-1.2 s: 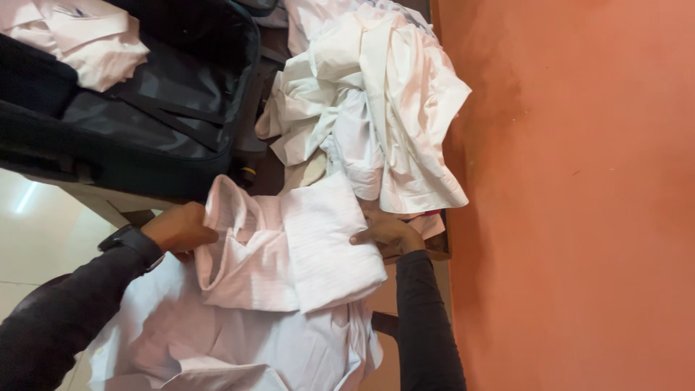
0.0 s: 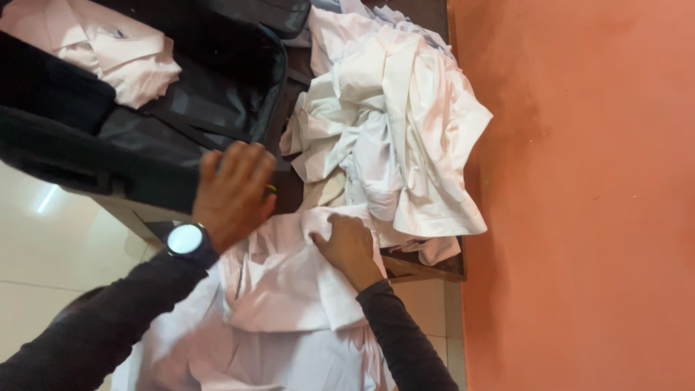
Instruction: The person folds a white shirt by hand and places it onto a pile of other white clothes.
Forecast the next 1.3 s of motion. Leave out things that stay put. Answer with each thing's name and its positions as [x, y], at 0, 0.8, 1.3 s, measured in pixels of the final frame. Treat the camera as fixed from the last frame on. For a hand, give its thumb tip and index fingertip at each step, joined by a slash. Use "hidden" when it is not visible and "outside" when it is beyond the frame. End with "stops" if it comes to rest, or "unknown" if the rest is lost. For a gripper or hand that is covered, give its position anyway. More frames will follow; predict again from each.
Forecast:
folded white shirt: [299, 272] [280, 171] [280, 171]
black suitcase: [150, 111] [157, 121] [160, 92]
left hand: [266, 197]/[261, 169] [274, 217]/[267, 192] [268, 179]/[264, 157]
right hand: [311, 235]/[330, 218] [297, 47]/[304, 38] [284, 54]/[290, 36]

